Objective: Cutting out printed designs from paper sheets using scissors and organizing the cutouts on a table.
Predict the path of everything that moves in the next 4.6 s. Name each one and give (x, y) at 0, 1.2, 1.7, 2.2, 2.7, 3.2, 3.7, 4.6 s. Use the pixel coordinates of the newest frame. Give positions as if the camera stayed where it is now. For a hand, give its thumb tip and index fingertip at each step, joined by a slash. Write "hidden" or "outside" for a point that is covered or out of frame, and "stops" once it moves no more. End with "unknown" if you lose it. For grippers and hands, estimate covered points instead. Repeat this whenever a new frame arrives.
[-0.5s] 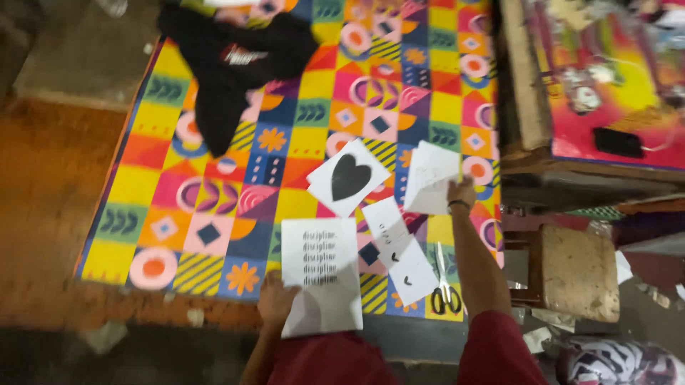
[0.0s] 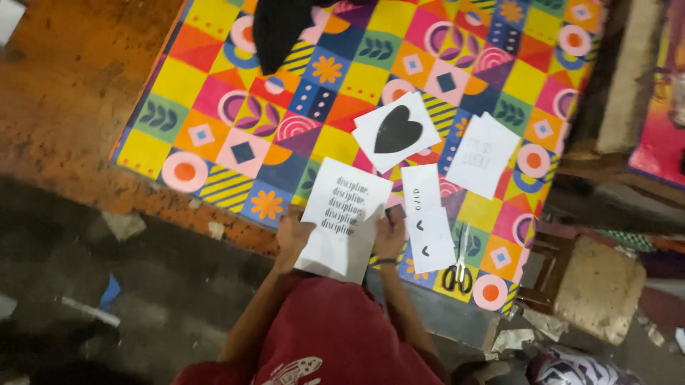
"discipline" printed sheet: (342, 219) (338, 215) (338, 215) (322, 218) (340, 211) stops
paper cutouts with two small hearts: (430, 240) (430, 240) (430, 240) (429, 231) (426, 232) (416, 246) (393, 250) (398, 246)
left hand: (315, 224)/(301, 212) (305, 212)/(299, 208) (305, 212)/(302, 209) (296, 215)/(290, 214) (324, 212)/(306, 189) (347, 211)/(338, 185) (342, 228)/(340, 212) (330, 228)/(304, 192)
right hand: (383, 219)/(394, 211) (365, 229)/(368, 229) (364, 232)/(368, 229) (419, 239)/(444, 232) (407, 249)/(453, 246) (404, 261)/(440, 257) (398, 264)/(407, 261) (400, 258)/(410, 256)

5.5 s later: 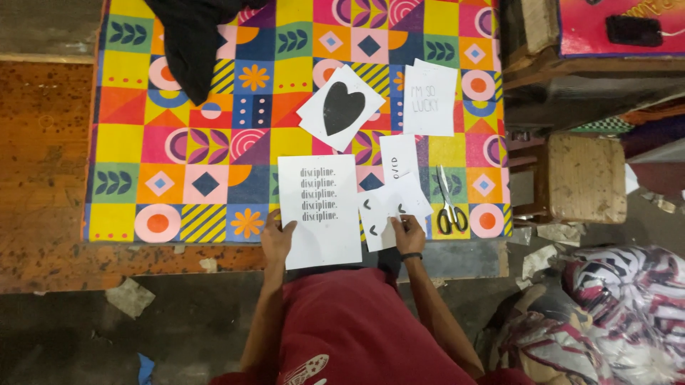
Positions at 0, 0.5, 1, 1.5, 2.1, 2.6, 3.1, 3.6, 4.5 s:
paper cutouts with two small hearts: (386, 214) (400, 208) (406, 208) (348, 221) (327, 230) stops
"you are loved" paper strip: (400, 168) (400, 168) (400, 168) (400, 168) (405, 186) (412, 191) (416, 198) (415, 205) (387, 159)
left hand: (296, 222)/(280, 211) (296, 220)/(275, 209) (296, 221)/(275, 210) (328, 216)/(321, 212) (312, 222)/(305, 224) (317, 229)/(306, 223) (317, 228)/(307, 221) (315, 226)/(304, 219) (315, 221)/(304, 218)
right hand: (395, 217)/(399, 219) (413, 210)/(422, 210) (418, 209)/(425, 207) (360, 221)/(371, 202) (399, 217)/(430, 194) (403, 217)/(435, 202) (400, 220)/(437, 205) (406, 241)/(441, 228) (383, 187)/(385, 187)

